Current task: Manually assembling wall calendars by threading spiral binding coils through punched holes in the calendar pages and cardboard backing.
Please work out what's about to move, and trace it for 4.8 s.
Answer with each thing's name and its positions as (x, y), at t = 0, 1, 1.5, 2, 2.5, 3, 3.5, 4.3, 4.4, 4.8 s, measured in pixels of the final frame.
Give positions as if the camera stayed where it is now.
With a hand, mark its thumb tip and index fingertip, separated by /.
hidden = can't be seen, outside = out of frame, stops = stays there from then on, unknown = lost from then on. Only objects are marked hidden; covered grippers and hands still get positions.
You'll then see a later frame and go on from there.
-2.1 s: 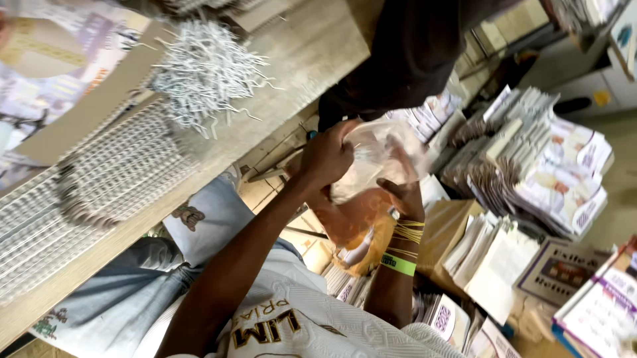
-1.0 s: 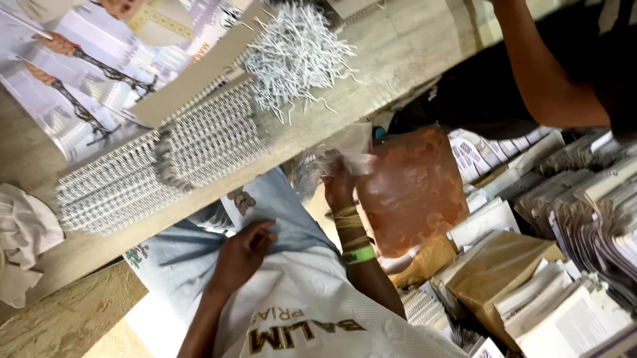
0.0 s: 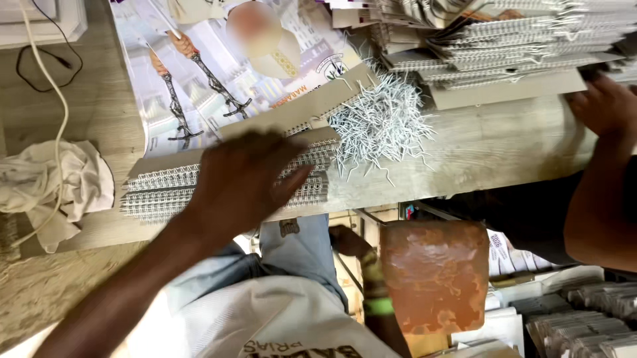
spiral-bound wall calendar: (251, 50) (231, 37) (217, 40) (203, 126) (207, 78) (202, 112) (190, 82) (205, 68) (201, 64) (228, 101)
white wire hanger hook: hidden hidden hidden hidden (391, 187) (376, 217) (236, 193) (253, 146) (263, 133) (240, 193)
left hand: (306, 169)/(297, 165) (305, 106)/(304, 113) (248, 122)/(252, 126) (200, 225)/(217, 218) (160, 196)/(167, 186) (150, 219)/(163, 216) (181, 215)/(186, 202) (208, 178)/(209, 178) (214, 176)/(215, 179) (201, 215)/(206, 208)
right hand: (328, 233)/(326, 233) (358, 100)/(339, 97) (376, 123)/(358, 119) (394, 191)/(395, 185) (401, 191)/(400, 190) (372, 217)/(371, 219) (254, 185)/(256, 191) (271, 151)/(265, 146) (281, 143)/(272, 135) (260, 193)/(258, 192)

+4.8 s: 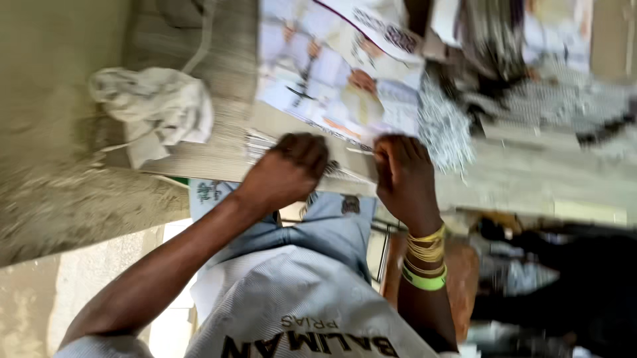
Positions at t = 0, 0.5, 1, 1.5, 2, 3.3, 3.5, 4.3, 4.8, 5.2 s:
spiral-bound wall calendar: (338, 85) (355, 82) (356, 83) (349, 87) (345, 87) (348, 99) (357, 97) (347, 42) (358, 40) (353, 63)
white wire hanger hook: (362, 152) (364, 172) (363, 172) (343, 171) (358, 177) (362, 179) (362, 179) (353, 129) (347, 106) (354, 93)
white wire hanger hook: hidden hidden hidden hidden hidden hidden hidden (459, 160) (468, 156) (445, 123)
left hand: (317, 164)/(323, 159) (336, 159)/(339, 160) (348, 163)/(345, 164) (324, 153)/(326, 155) (355, 174)/(353, 178) (360, 170)/(356, 181) (333, 174)/(346, 172) (333, 116)/(334, 123) (333, 106)/(349, 90) (338, 138)/(332, 121)
right hand: (382, 155)/(380, 154) (379, 173)/(380, 175) (380, 171)/(378, 176) (357, 173)/(354, 177) (363, 171)/(365, 172) (374, 171)/(375, 186) (379, 185)/(381, 192) (452, 148)/(455, 149) (460, 145)/(463, 146) (449, 123)/(450, 123)

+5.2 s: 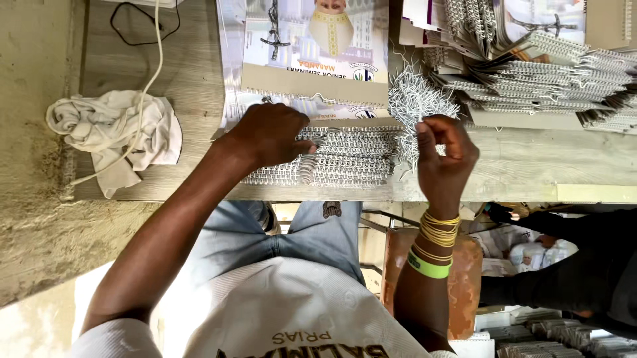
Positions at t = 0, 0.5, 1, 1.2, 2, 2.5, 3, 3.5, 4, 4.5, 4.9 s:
spiral-bound wall calendar: (304, 109) (316, 129) (301, 131) (302, 129) (302, 132) (300, 131) (296, 130) (303, 127) (300, 132) stops
white wire hanger hook: (419, 119) (440, 160) (343, 176) (347, 180) (339, 190) (325, 191) (318, 194) (312, 189) (333, 194) (336, 189) (347, 187)
left hand: (308, 147)/(302, 128) (282, 163)/(284, 161) (284, 188)/(288, 175) (288, 192)/(292, 183) (289, 183)/(293, 187) (296, 185)/(296, 190) (290, 188)/(290, 191) (300, 186)/(297, 190) (320, 195)/(313, 206) (310, 186)/(314, 183) (308, 186)/(318, 189)
right hand: (423, 120)/(424, 120) (434, 162)/(440, 161) (366, 181)/(356, 177) (367, 181)/(357, 185) (352, 191)/(350, 194) (338, 194)/(336, 197) (326, 198)/(325, 203) (320, 199)/(332, 187) (333, 188)/(333, 195) (335, 186)/(335, 191) (338, 185)/(339, 186)

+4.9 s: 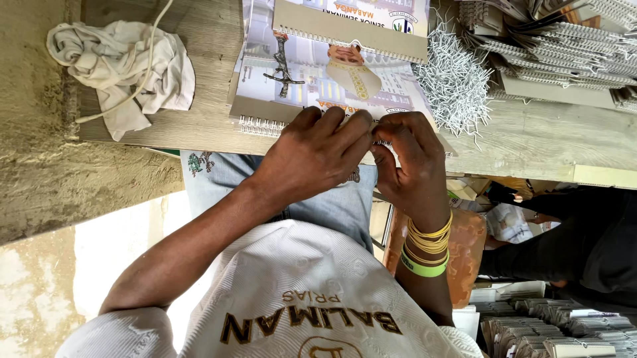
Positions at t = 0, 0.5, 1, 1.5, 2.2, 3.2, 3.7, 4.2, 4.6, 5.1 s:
spiral-bound wall calendar: (336, 72) (334, 74) (342, 73) (351, 55) (341, 52) (332, 48) (322, 54) stops
spiral-bound wall calendar: hidden hidden hidden hidden hidden (338, 83) (335, 97) (339, 101) (334, 91) (335, 98)
white wire hanger hook: (378, 142) (375, 148) (375, 146) hidden hidden hidden (315, 69) stops
white wire hanger hook: hidden hidden hidden hidden hidden (487, 84) (410, 118) (368, 143) (362, 142) (355, 142)
left hand: (346, 133)/(354, 138) (354, 126)/(353, 139) (346, 129)/(371, 127) (295, 82)/(301, 106) (319, 85)/(319, 71) (323, 93)/(322, 85) (319, 129)/(330, 122) (322, 131)/(323, 137) (300, 140)/(306, 142) (345, 155)/(342, 153)
right hand: (373, 136)/(374, 137) (372, 142)/(387, 152) (379, 138)/(389, 147) (454, 163)/(456, 160) (476, 84)/(477, 84) (497, 79)/(498, 83) (430, 110)/(432, 114) (384, 146)/(383, 146) (383, 160)/(361, 146) (361, 152)/(351, 146)

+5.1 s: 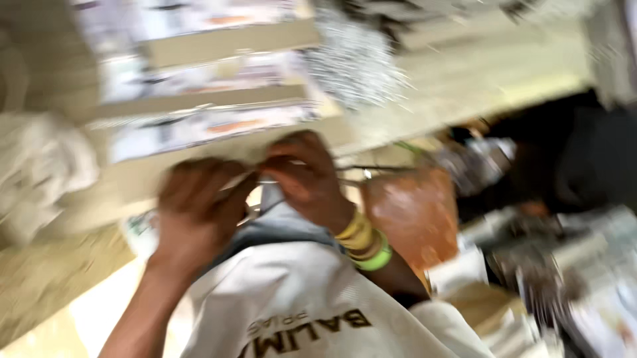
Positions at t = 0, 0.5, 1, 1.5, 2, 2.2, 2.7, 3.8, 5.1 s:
spiral-bound wall calendar: (219, 129) (206, 130) (207, 128) (205, 130) (198, 132) (197, 132) (195, 130) (202, 134) (210, 85)
white wire hanger hook: (257, 165) (248, 167) (257, 163) (256, 166) (257, 162) (258, 161) (259, 158) hidden (222, 102)
left hand: (253, 183)/(252, 180) (244, 164)/(247, 177) (229, 164)/(249, 171) (226, 172)/(245, 176) (234, 166)/(245, 176) (239, 165)/(247, 176) (234, 164)/(242, 175) (248, 157)/(252, 163) (171, 106)/(185, 122)
right hand: (270, 172)/(261, 168) (268, 154)/(261, 162) (267, 148)/(263, 159) (267, 151)/(263, 160) (269, 149)/(264, 159) (272, 148)/(267, 158) (265, 152)/(267, 155) (260, 150)/(269, 160) (358, 124)/(363, 123)

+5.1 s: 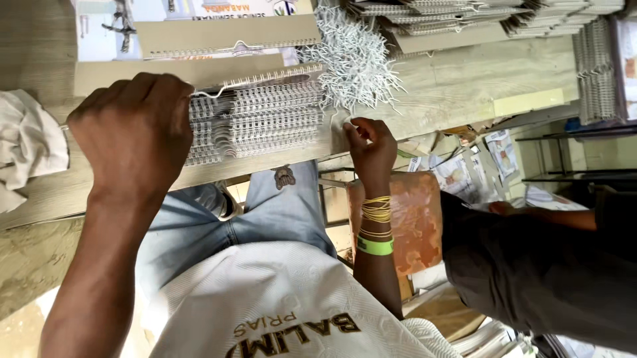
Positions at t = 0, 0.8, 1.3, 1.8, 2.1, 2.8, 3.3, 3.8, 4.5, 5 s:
spiral-bound wall calendar: (189, 60) (189, 60) (181, 41) (186, 50) (187, 47) (116, 65) (116, 65) (144, 21) (187, 1) (169, 27)
spiral-bound wall calendar: (197, 76) (187, 92) (189, 58) (205, 71) (213, 71) (211, 78) (210, 82) (210, 82) (240, 69) (196, 67)
bunch of spiral-bound wall calendars: (234, 124) (234, 124) (234, 124) (234, 124) (234, 124) (213, 160) (214, 158) (224, 142) (224, 142) (221, 137)
white wire hanger hook: (209, 93) (161, 126) hidden hidden hidden hidden (142, 101) stops
white wire hanger hook: hidden hidden hidden (351, 77) (370, 78) (389, 118) (334, 147) (336, 158) (341, 142) (324, 143)
left hand: (156, 94)/(170, 111) (179, 127)/(188, 136) (158, 35)/(168, 41) (219, 125)/(203, 101) (218, 121)/(211, 96) (199, 193)/(214, 200) (198, 173)/(200, 156) (158, 93)/(175, 92) (184, 82)/(193, 78) (217, 208)/(218, 179)
right hand: (347, 126)/(352, 126) (347, 111)/(350, 109) (350, 98)/(350, 97) (355, 76)/(356, 78) (371, 82)/(372, 79) (412, 124)/(414, 119) (358, 146)/(362, 136) (357, 153)/(359, 144) (362, 137)/(365, 130) (334, 150)/(346, 139)

